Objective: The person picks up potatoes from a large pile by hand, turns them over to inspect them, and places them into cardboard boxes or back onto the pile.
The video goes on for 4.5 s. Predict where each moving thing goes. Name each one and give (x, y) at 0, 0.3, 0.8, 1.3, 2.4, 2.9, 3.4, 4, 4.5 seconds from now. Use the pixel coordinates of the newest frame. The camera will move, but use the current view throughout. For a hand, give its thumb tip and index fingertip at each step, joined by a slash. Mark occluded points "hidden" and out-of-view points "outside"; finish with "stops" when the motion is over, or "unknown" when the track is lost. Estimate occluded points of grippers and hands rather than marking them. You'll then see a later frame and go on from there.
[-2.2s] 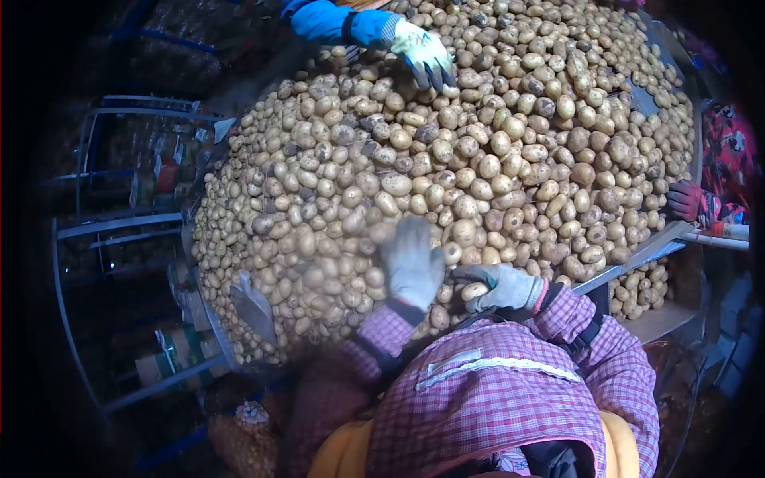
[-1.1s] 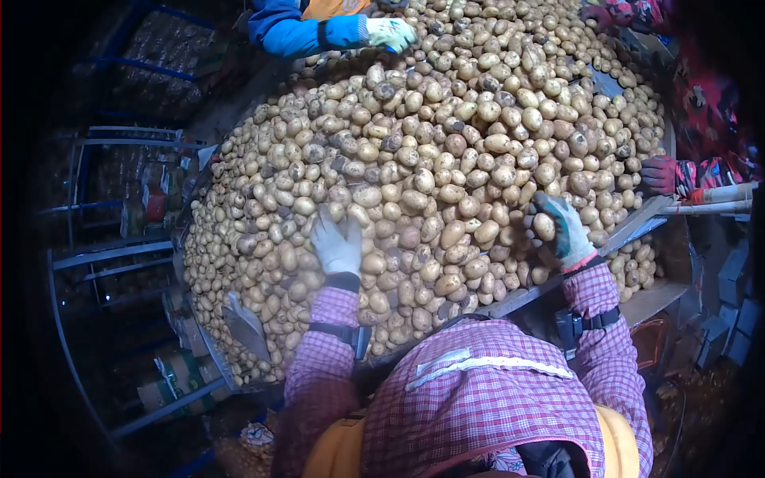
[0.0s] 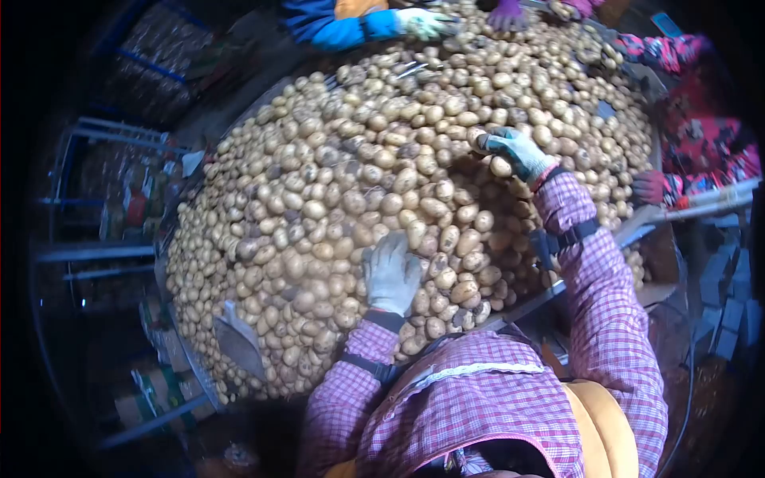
oval yellow potato: (501, 167) (556, 235) (590, 342) (632, 345) (532, 287) (531, 286) (475, 303) stops
oval yellow potato: (477, 139) (547, 199) (602, 315) hidden hidden hidden hidden hidden hidden
long yellow potato: hidden hidden hidden hidden (475, 242) (470, 251) (450, 297) hidden hidden
left hand: (415, 262)/(406, 239) (415, 261)/(404, 240) (419, 268)/(407, 244) (422, 267)/(411, 243) (480, 244)/(472, 228) (468, 245)/(467, 233) (441, 295)/(445, 279) (392, 290)/(382, 269) (380, 270)/(373, 245)
right hand: (482, 156)/(480, 144) (556, 199)/(537, 200) (611, 323)/(598, 306) (652, 337)/(647, 326) (541, 269)/(521, 269) (525, 265)/(512, 264) (472, 286)/(460, 279) (462, 289)/(455, 287) (467, 293)/(456, 286)

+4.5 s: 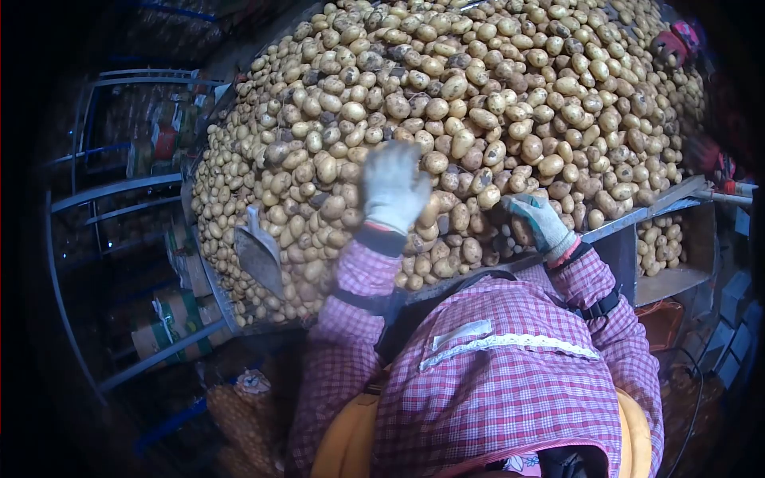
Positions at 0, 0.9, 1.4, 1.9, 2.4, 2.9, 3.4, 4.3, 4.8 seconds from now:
oval yellow potato: (521, 229) (573, 240) hidden hidden hidden hidden hidden hidden hidden
oval yellow potato: hidden hidden hidden hidden hidden (540, 184) (531, 205) hidden hidden
left hand: (420, 174)/(415, 145) (515, 187)/(523, 174) (480, 173)/(482, 157) (462, 118)/(449, 93) (480, 99)/(466, 73) (416, 110)/(401, 92) (432, 126)/(449, 111) (420, 120)/(416, 103) (431, 120)/(423, 104)
right hand: (511, 215)/(500, 205) (580, 202)/(558, 198) (683, 224)/(683, 214) (524, 173)/(516, 171) (521, 172)/(510, 171) (534, 171)/(522, 170) (520, 177)/(499, 172) (668, 207)/(665, 196) (560, 164)/(550, 161)

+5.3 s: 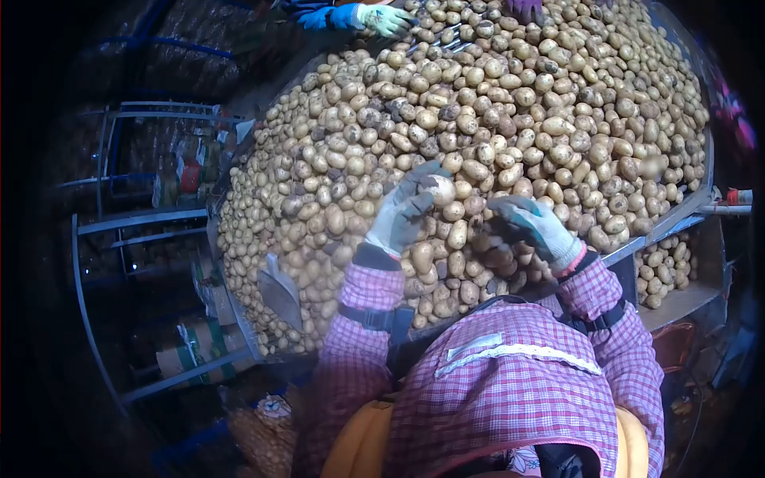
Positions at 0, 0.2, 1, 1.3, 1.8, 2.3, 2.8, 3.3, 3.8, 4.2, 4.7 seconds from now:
pale blemished potato: (440, 191) (448, 220) (427, 272) (421, 284) (402, 300) (384, 313) (379, 319) (425, 315) (482, 320) (566, 360) (636, 393)
large oval potato: hidden hidden hidden hidden hidden hidden hidden (355, 295) (462, 295) (570, 328) (657, 371)
left hand: (432, 196)/(435, 167) (444, 233)/(446, 195) (412, 245)/(427, 234) (408, 259)/(414, 242) (401, 271)/(414, 267) (351, 290)/(362, 275) (357, 310)/(352, 296) (349, 299)/(356, 282) (457, 288)/(462, 271) (575, 334)/(585, 314) (581, 295)/(586, 289)
right hand: (507, 211)/(492, 206) (467, 224)/(455, 218) (426, 287)/(424, 258) (414, 294)/(408, 267) (399, 328)/(392, 299) (381, 330)/(380, 308) (381, 332)/(375, 314) (411, 303)/(403, 300) (464, 307)/(462, 301) (590, 329)/(564, 325) (663, 382)/(657, 371)

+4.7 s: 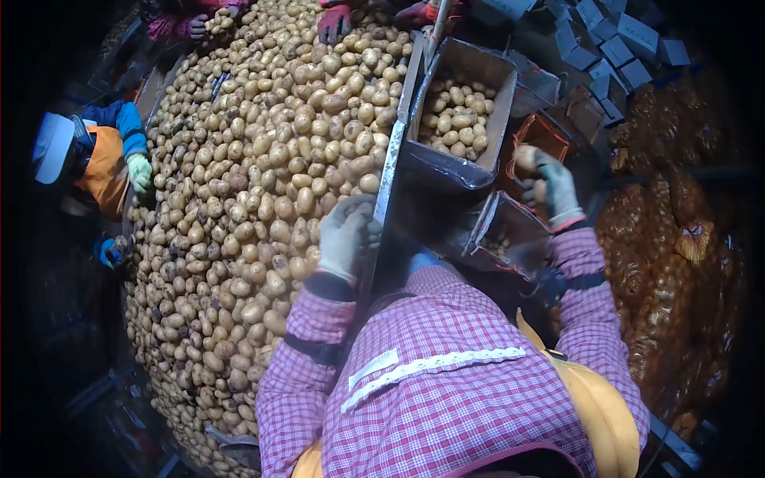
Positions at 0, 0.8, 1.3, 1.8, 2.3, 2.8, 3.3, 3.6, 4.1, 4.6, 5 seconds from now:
left hand: (368, 207)/(371, 200) (254, 283)/(242, 275) (232, 257)/(198, 254) (255, 179)/(212, 167) (213, 109)/(191, 116) (148, 271)/(142, 283) (172, 203)/(157, 218) (211, 180)/(188, 179) (165, 329)/(159, 346) (190, 255)/(177, 265) (226, 196)/(204, 200)
right hand: (540, 154)/(529, 160) (412, 88)/(413, 80) (297, 184)/(299, 149) (261, 163)/(254, 124) (246, 101)/(262, 81) (296, 96)/(296, 96) (271, 119)/(270, 117) (272, 134)/(269, 132) (287, 135)/(284, 135) (283, 140)/(281, 139) (282, 143)/(279, 143)

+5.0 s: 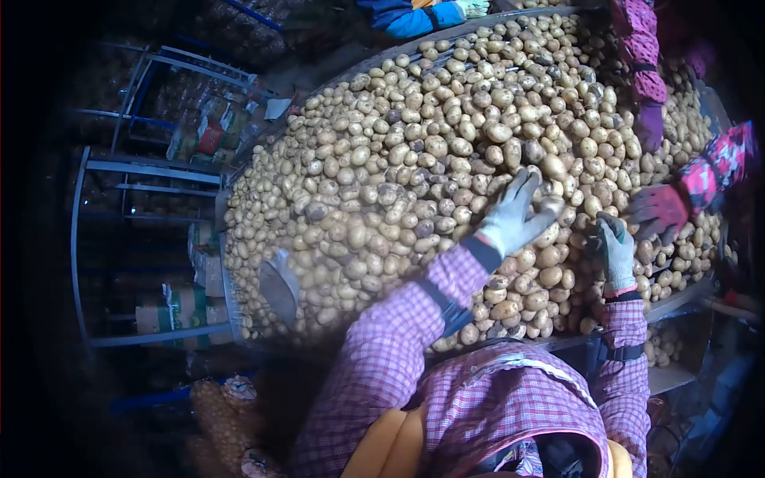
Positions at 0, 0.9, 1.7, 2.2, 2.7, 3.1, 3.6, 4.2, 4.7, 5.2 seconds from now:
speckled tan potato: hidden hidden (548, 257) (567, 269) (553, 300) (551, 351) (583, 395) hidden hidden hidden
round yellow potato: hidden hidden hidden (508, 93) (541, 254) (579, 316) (604, 368) hidden hidden hidden
round blemished potato: hidden hidden hidden hidden hidden hidden hidden hidden (580, 232) (573, 254)
left hand: (542, 208)/(522, 171) (448, 152)/(440, 131) (520, 153)/(508, 135) (508, 95)/(509, 84) (536, 258)/(557, 227) (570, 305)/(575, 292) (583, 345)/(591, 336) (524, 317)/(530, 308) (514, 290)/(519, 275) (534, 256)/(532, 230)
right hand: (600, 225)/(598, 216) (584, 242)/(582, 234) (550, 237)/(536, 236) (568, 239)/(550, 239) (555, 266)/(536, 258) (541, 345)/(548, 312) (620, 377)/(598, 363) (664, 426)/(668, 420) (572, 245)/(587, 220) (577, 253)/(575, 228)

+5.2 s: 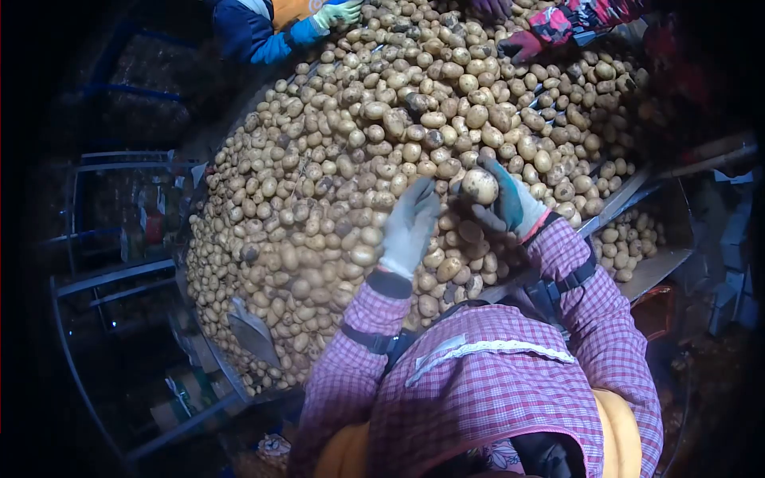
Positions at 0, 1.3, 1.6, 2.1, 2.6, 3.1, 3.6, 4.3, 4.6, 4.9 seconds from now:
round blemished potato: (479, 186) (401, 274) (394, 290) (391, 306) (399, 305) hidden hidden hidden hidden hidden
oval yellow potato: hidden hidden hidden hidden hidden hidden hidden (397, 268) (416, 300) (426, 323)
pale oval potato: hidden hidden hidden hidden hidden hidden hidden (299, 291) (308, 279) (412, 280)
left hand: (435, 205)/(428, 183) (389, 299)/(386, 256) (401, 308)/(382, 263) (410, 328)/(380, 275) (376, 277)/(381, 261) (333, 248)/(326, 235) (352, 232)/(337, 210) (309, 298)/(288, 282) (288, 275)/(315, 263) (401, 282)/(408, 257)
right hand: (481, 183)/(473, 162) (411, 250)/(382, 255) (388, 294)/(383, 263) (391, 315)/(386, 272) (402, 289)/(389, 279) (628, 246)/(625, 232) (443, 272)/(442, 258) (390, 268)/(378, 248) (402, 293)/(392, 287) (410, 290)/(406, 298)

